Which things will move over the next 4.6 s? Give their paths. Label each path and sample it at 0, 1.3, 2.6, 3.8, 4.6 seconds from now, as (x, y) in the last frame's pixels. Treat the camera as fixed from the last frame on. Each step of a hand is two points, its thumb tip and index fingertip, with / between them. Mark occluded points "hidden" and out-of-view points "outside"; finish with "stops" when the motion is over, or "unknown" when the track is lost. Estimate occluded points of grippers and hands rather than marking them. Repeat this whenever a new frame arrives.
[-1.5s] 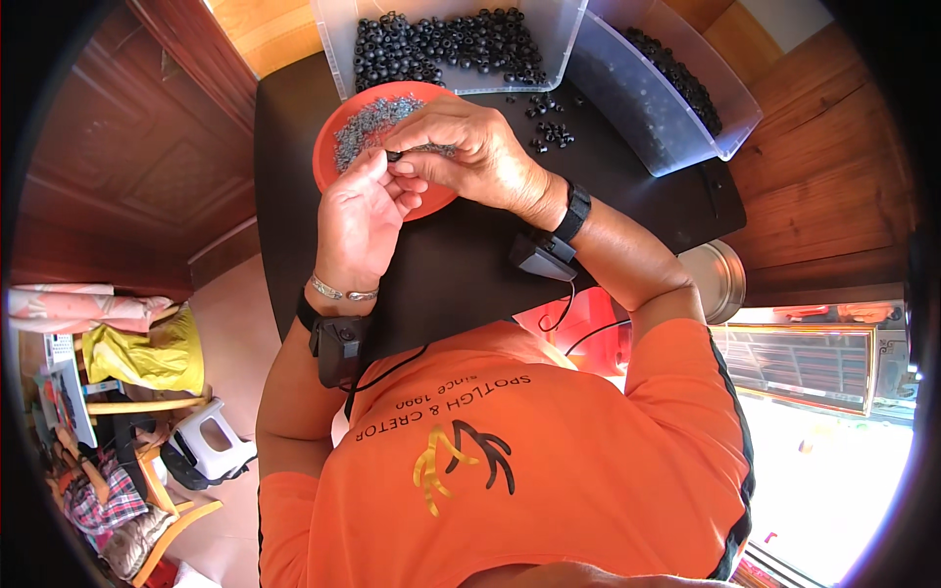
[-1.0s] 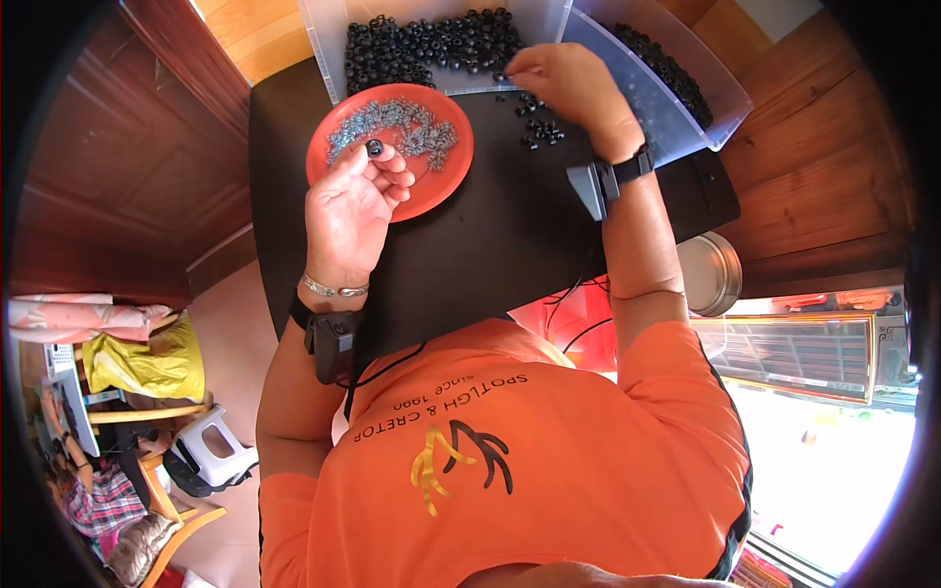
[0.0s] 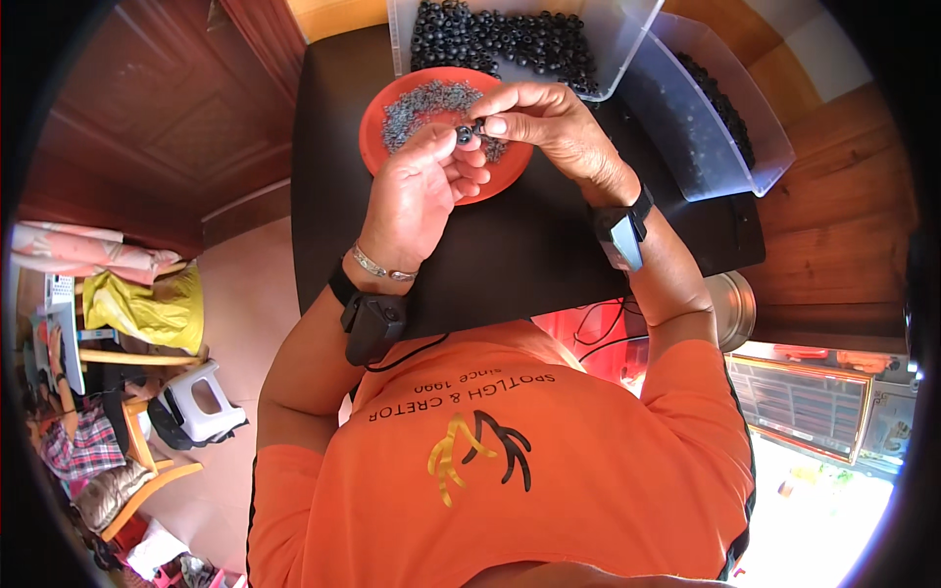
left hand: (440, 132)/(463, 140) (435, 130)/(453, 129) (444, 130)/(471, 136) (435, 136)/(451, 135) (424, 126)/(450, 115)
right hand: (491, 124)/(475, 114) (465, 153)/(467, 123) (477, 142)/(464, 128) (459, 152)/(449, 123) (454, 158)/(451, 110)

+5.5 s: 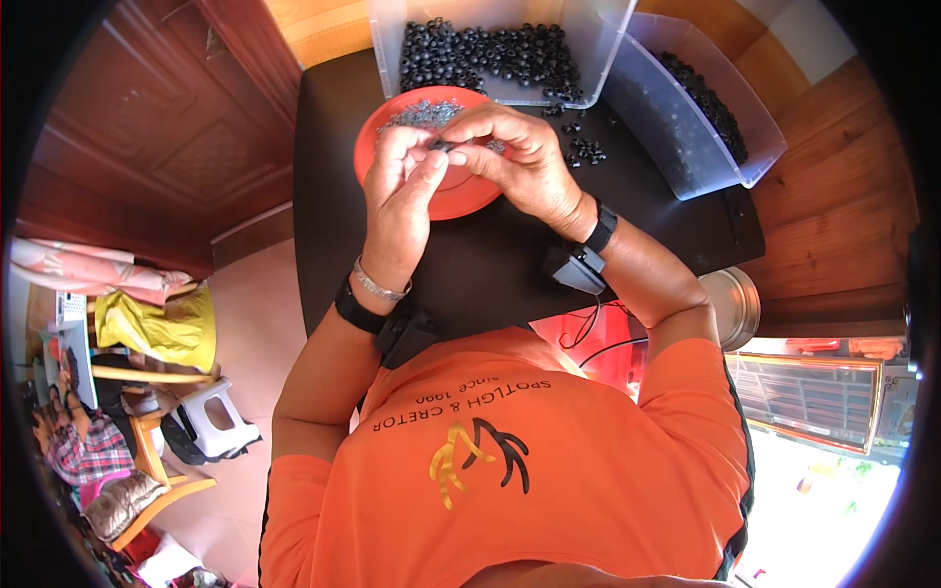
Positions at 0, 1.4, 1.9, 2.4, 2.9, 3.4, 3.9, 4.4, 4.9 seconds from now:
black plastic bead shell: hidden hidden (463, 136) (449, 153) (450, 157) (423, 140) (403, 134) (403, 134) (377, 126)
left hand: (435, 154)/(434, 142) (432, 151)/(446, 159) (427, 152)/(452, 156) (430, 153)/(454, 146) (435, 157)/(458, 148) (405, 144)/(428, 141) (384, 135)/(402, 134) (386, 134)/(407, 135) (362, 128)/(383, 129)
right hand: (454, 160)/(447, 140) (562, 109)/(561, 102) (478, 141)/(459, 127) (459, 168)/(438, 142) (459, 177)/(446, 151) (475, 143)/(465, 124) (482, 166)/(480, 161) (487, 140)/(479, 133) (474, 148)/(466, 138)

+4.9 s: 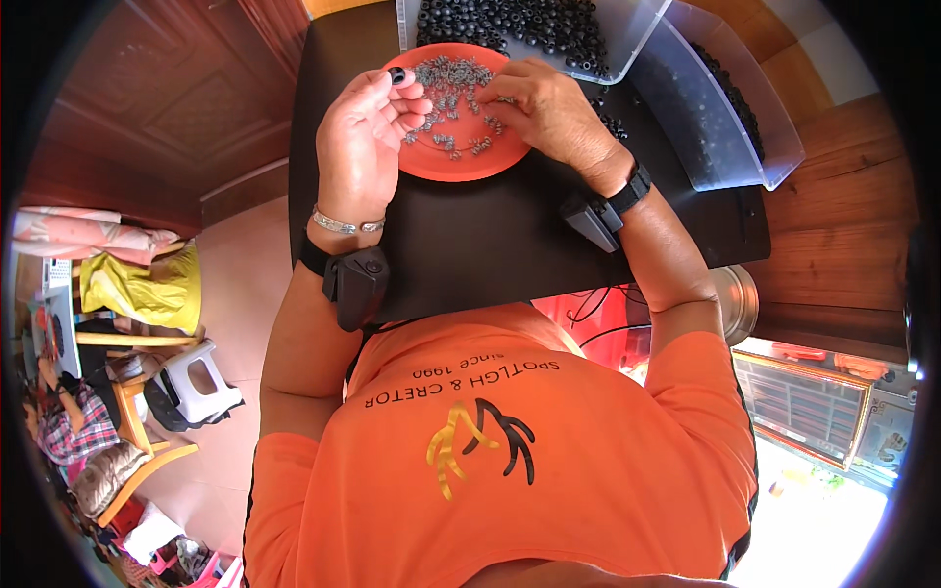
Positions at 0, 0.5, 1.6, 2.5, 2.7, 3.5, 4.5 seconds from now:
black plastic bead shell: (397, 75) (421, 84) hidden (454, 111) (446, 105) (487, 116) (470, 116)
small metal spring: hidden hidden hidden (462, 107) (446, 103) (488, 116) hidden
left hand: (381, 76)/(403, 78) (401, 82)/(423, 85) (442, 110)/(464, 113) (433, 110)/(456, 109) (429, 103)/(447, 104) (465, 114)/(492, 114) (453, 110)/(472, 119)
right hand: (496, 110)/(489, 99) (479, 125)/(477, 116) (466, 117)/(462, 104) (474, 118)/(473, 109) (566, 50)/(571, 44) (607, 87)/(609, 85) (492, 123)/(483, 105)

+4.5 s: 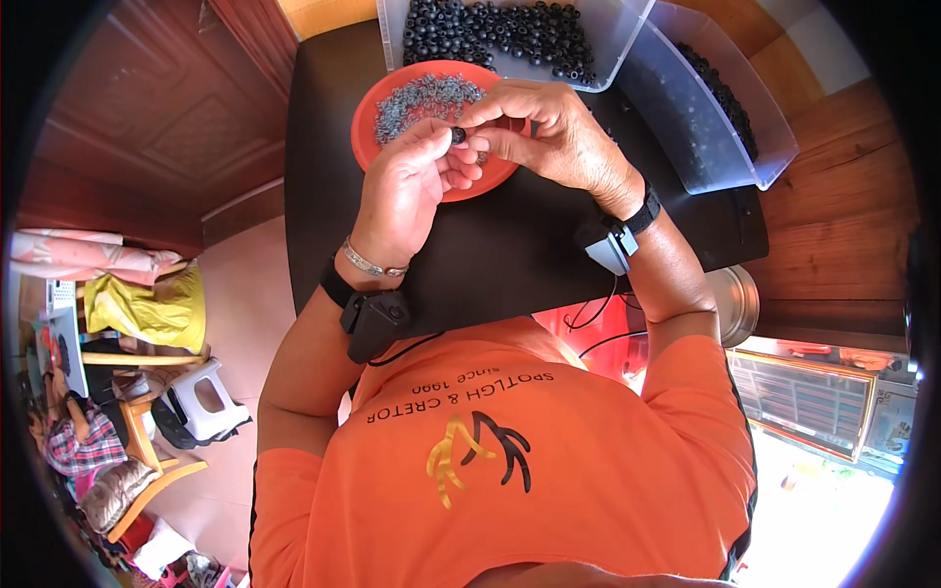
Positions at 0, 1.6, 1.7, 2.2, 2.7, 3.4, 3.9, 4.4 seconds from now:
right hand: (479, 142)/(469, 123) (475, 133)/(468, 116) (469, 139)/(463, 120) (461, 158)/(462, 122) (467, 133)/(454, 123) (461, 149)/(460, 118) (464, 141)/(457, 121) (461, 151)/(464, 123)

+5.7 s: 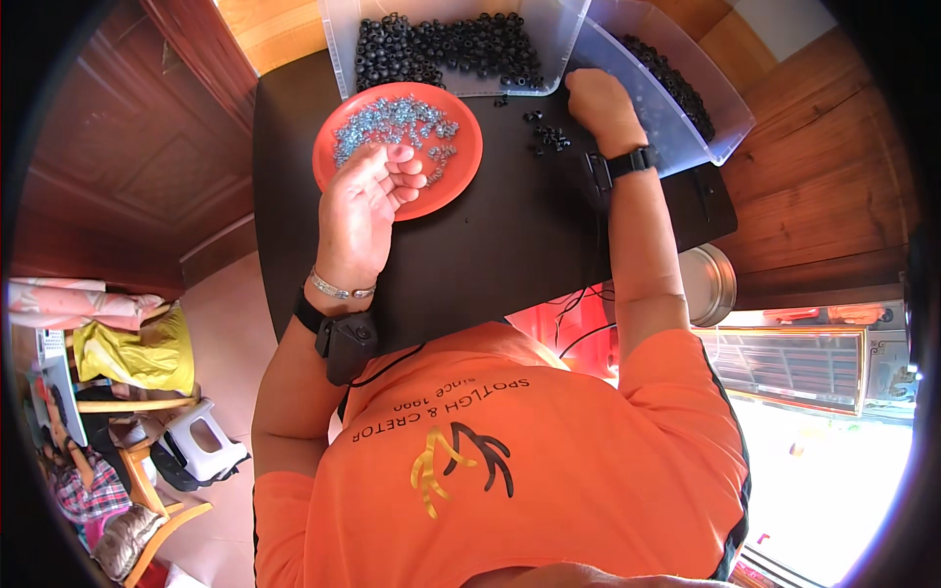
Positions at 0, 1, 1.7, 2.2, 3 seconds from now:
black plastic bead shell: hidden (401, 155) (406, 152) (406, 150) (358, 137)
left hand: (372, 147)/(398, 153) (384, 148)/(405, 149) (390, 150)/(408, 155) (386, 149)/(411, 151) (340, 134)/(367, 139)
right hand: (578, 88)/(574, 89) (417, 168)/(397, 133) (418, 165)/(409, 142) (416, 165)/(410, 140) (431, 171)/(422, 162)

